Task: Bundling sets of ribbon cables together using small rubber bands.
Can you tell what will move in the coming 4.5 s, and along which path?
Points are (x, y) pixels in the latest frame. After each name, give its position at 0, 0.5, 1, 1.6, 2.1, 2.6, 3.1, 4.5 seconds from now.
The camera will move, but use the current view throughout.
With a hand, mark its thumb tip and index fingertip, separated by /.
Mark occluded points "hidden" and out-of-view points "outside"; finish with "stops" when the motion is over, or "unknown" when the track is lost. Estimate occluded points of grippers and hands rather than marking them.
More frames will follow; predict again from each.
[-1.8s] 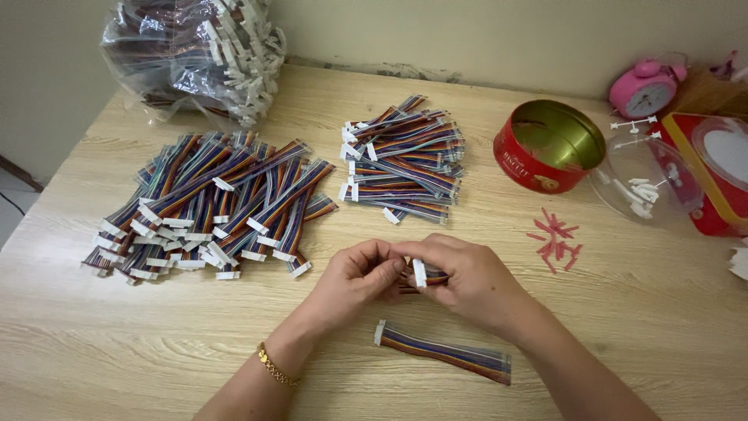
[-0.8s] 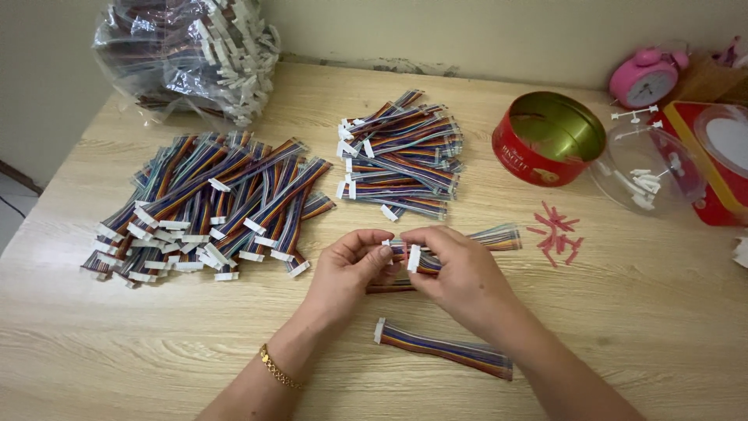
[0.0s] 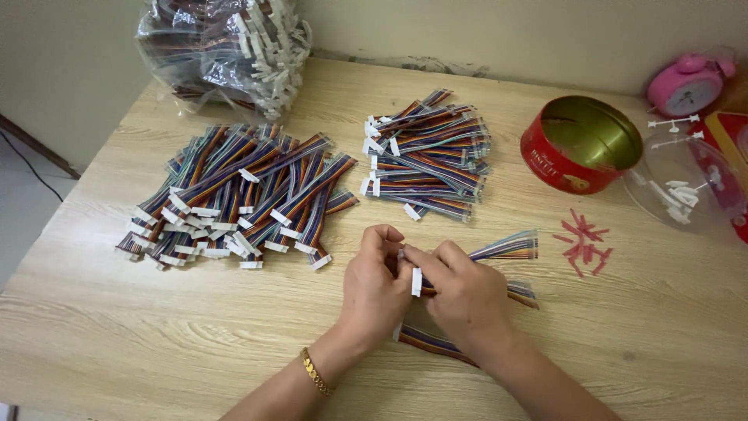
rainbow ribbon cable with white connector: (472, 289) (473, 290) (480, 289) (478, 286) (480, 286) (485, 284) (490, 281) (494, 283)
left hand: (407, 257)/(396, 238) (406, 256)/(393, 237) (412, 257)/(396, 234) (412, 259)/(399, 235) (411, 256)/(403, 236) (415, 260)/(413, 237) (411, 252)/(414, 231) (417, 260)/(426, 249)
right hand: (429, 291)/(408, 250) (430, 284)/(407, 251) (429, 283)/(414, 244) (429, 286)/(420, 247) (431, 287)/(416, 242) (441, 285)/(419, 249) (426, 275)/(424, 244) (445, 273)/(452, 271)

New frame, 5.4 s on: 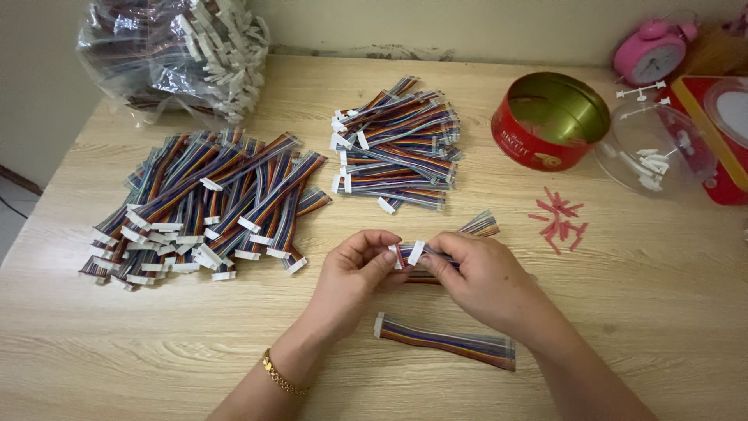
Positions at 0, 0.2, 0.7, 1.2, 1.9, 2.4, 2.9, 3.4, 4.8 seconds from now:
rainbow ribbon cable with white connector: (467, 264) (475, 272) (477, 278) (530, 228) (595, 222) (578, 235) (537, 205) (455, 252) (463, 264)
rainbow ribbon cable with white connector: (450, 240) (448, 245) (454, 241) (452, 331) stops
rainbow ribbon cable with white connector: hidden hidden hidden hidden (384, 119) (412, 142) (434, 234) (451, 215) (456, 234)
small red plastic strip: hidden hidden hidden hidden hidden hidden hidden (407, 241) (389, 240)
left hand: (391, 253)/(398, 243) (398, 259)/(405, 245) (405, 271)/(412, 261) (385, 275)/(385, 262) (362, 147)/(359, 137) (352, 154)/(358, 161) (378, 230)/(384, 216) (380, 229)/(386, 214) (391, 244)/(380, 226)
right hand: (424, 260)/(426, 260) (418, 268)/(434, 271) (423, 274)/(434, 277) (496, 234)/(506, 231) (569, 222)/(583, 217) (534, 229)/(529, 206) (513, 200)/(522, 196) (416, 255)/(405, 229) (413, 280)/(395, 233)

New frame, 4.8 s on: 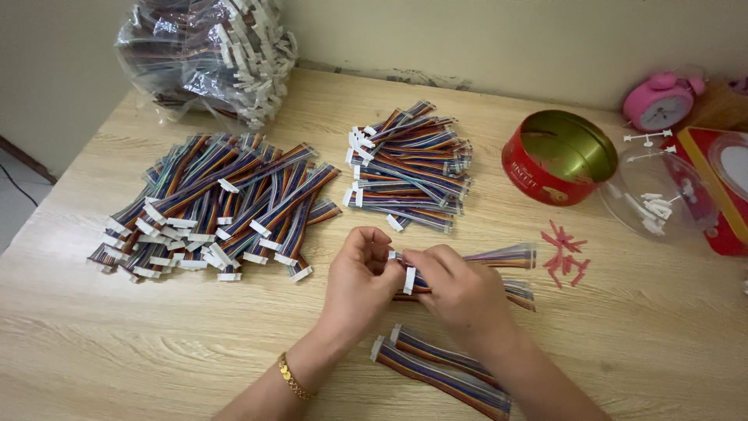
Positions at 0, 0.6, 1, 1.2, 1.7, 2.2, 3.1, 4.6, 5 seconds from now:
rainbow ribbon cable with white connector: (470, 289) (471, 292) (468, 290) (471, 291) (473, 289) (476, 292) (487, 289) (588, 236) (598, 249)
rainbow ribbon cable with white connector: (465, 258) (454, 260) (453, 256) (456, 256) (455, 256) (459, 258) (450, 250) (433, 308) (433, 308)
rainbow ribbon cable with white connector: hidden hidden hidden hidden hidden hidden hidden (394, 112) (425, 215)
left hand: (399, 262)/(390, 244) (398, 263)/(385, 251) (397, 258)/(378, 247) (400, 262)/(381, 250) (402, 262)/(383, 251) (397, 259)/(386, 246) (407, 263)/(413, 252) (368, 140)/(352, 122) (381, 241)/(377, 222)
right hand: (419, 301)/(406, 252) (413, 293)/(401, 260) (418, 290)/(400, 250) (417, 288)/(403, 250) (419, 291)/(403, 254) (418, 292)/(405, 252) (426, 276)/(444, 278) (562, 238)/(570, 239) (548, 232)/(560, 230)

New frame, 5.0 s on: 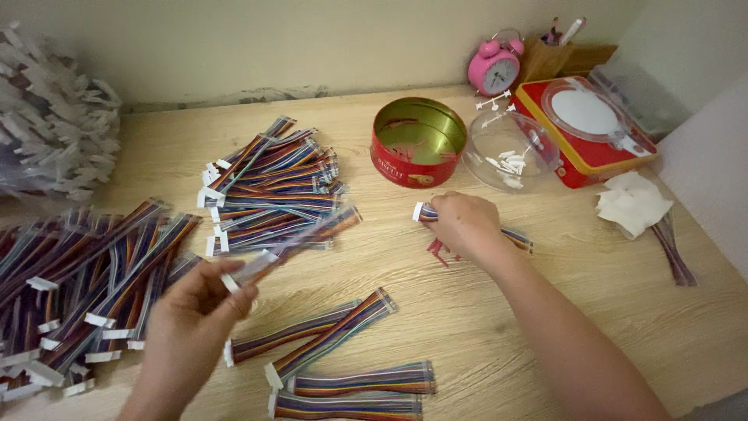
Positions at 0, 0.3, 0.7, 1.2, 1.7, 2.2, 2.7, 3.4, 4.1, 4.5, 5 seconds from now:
rainbow ribbon cable with white connector: (472, 227) (472, 224) (446, 215) (402, 275) (359, 302) (298, 307) (308, 296) (312, 305) (306, 346) (308, 348) (314, 351)
rainbow ribbon cable with white connector: (294, 246) (302, 268) (308, 273) (304, 284) (283, 294) (278, 303) (271, 303) (272, 313) (320, 314) (320, 312) (325, 305)
small red plastic strip: hidden hidden hidden (355, 251) (306, 291) (286, 300) (266, 309) (275, 310) hidden hidden hidden
left hand: (248, 291)/(241, 270) (262, 300)/(258, 276) (264, 301)/(262, 272) (257, 303)/(257, 274) (251, 312)/(253, 285) (267, 327)/(260, 313) (264, 319)/(268, 307) (257, 316)/(271, 302) (249, 328)/(238, 298) (277, 351)/(225, 301) (284, 355)/(229, 306)
right hand: (426, 223)/(437, 217) (422, 222)/(438, 219) (431, 222)/(439, 223) (357, 248)/(346, 238) (309, 270)/(309, 275) (277, 312)/(274, 298) (272, 307)/(267, 300) (276, 328)/(271, 288) (282, 370)/(256, 323) (281, 361)/(249, 324) (267, 341)/(254, 323)

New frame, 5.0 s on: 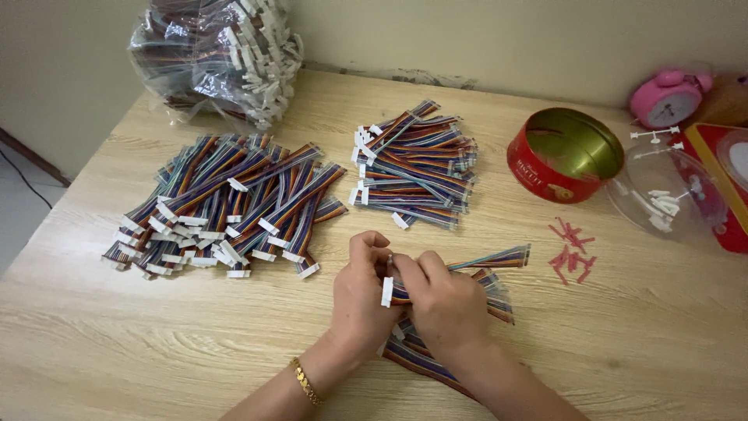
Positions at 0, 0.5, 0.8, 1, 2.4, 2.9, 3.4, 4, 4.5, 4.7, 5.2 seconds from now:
rainbow ribbon cable with white connector: (446, 299) (454, 295) (450, 282) (450, 285) (449, 291) (450, 292) (452, 279) (453, 287) (450, 293) (452, 290) (458, 266)
rainbow ribbon cable with white connector: (463, 264) (463, 262) (458, 260) (464, 255) (458, 261) (456, 259) (456, 258) (461, 259) (459, 263) (459, 261) (452, 247)
left hand: (411, 296)/(383, 240) (399, 264)/(382, 242) (398, 263)/(384, 239) (398, 263)/(388, 238) (400, 265)/(380, 245) (396, 262)/(383, 251) (396, 257)/(402, 249) (404, 268)/(406, 248) (399, 272)/(399, 250) (403, 269)/(404, 249) (405, 262)/(413, 243)
right hand: (407, 278)/(401, 259) (417, 292)/(403, 254) (416, 291)/(406, 251) (418, 291)/(408, 251) (424, 286)/(405, 253) (429, 291)/(399, 252) (421, 291)/(411, 245) (430, 292)/(409, 248) (430, 291)/(406, 257) (431, 290)/(408, 254) (439, 273)/(443, 258)

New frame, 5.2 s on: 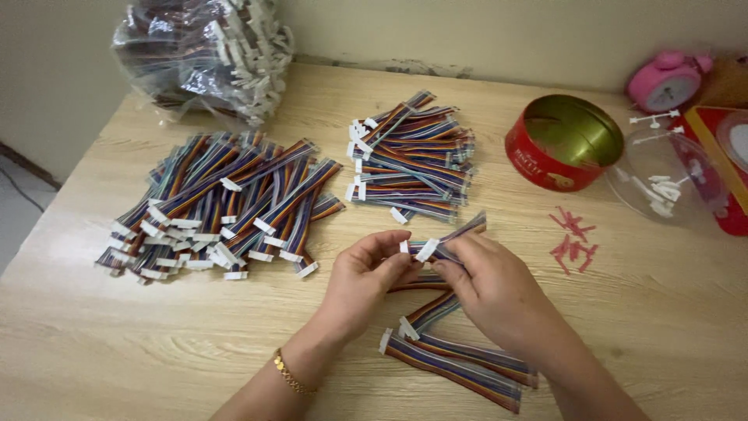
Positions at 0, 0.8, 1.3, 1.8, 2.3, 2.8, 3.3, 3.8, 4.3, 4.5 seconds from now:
rainbow ribbon cable with white connector: (456, 258) (492, 277) (615, 259) (522, 293) (530, 305) (554, 293) (554, 298) (520, 320) (513, 308) (517, 296)
rainbow ribbon cable with white connector: (451, 370) (451, 370) (451, 370) (451, 364) (440, 329) (459, 346) stops
rainbow ribbon cable with white connector: (470, 353) (470, 353) (470, 353) (466, 346) (457, 323) (446, 305) stops
rainbow ribbon cable with white connector: (438, 310) (438, 310) (438, 310) (428, 292) (427, 290) (431, 293) (431, 294) (426, 314) (418, 320) (415, 318)
rainbow ribbon cable with white connector: (450, 240) (449, 242) (456, 295) (435, 303) (431, 288) (430, 286) (429, 284) (434, 321) (440, 343) (442, 344)
left hand: (402, 256)/(410, 237) (408, 272)/(416, 256) (378, 257)/(371, 235) (418, 375)/(413, 270) (383, 309)/(397, 284) (412, 330)/(412, 263) (395, 293)/(392, 280) (388, 328)/(389, 298) (375, 349)/(364, 263) (372, 346)/(360, 262)
right hand: (437, 267)/(440, 251) (435, 270)/(445, 270) (570, 247)/(572, 237) (489, 299)/(453, 262) (482, 314)/(471, 292) (498, 302)/(490, 292) (502, 308)/(487, 291) (488, 315)/(468, 299) (492, 320)/(486, 305) (504, 307)/(493, 290)

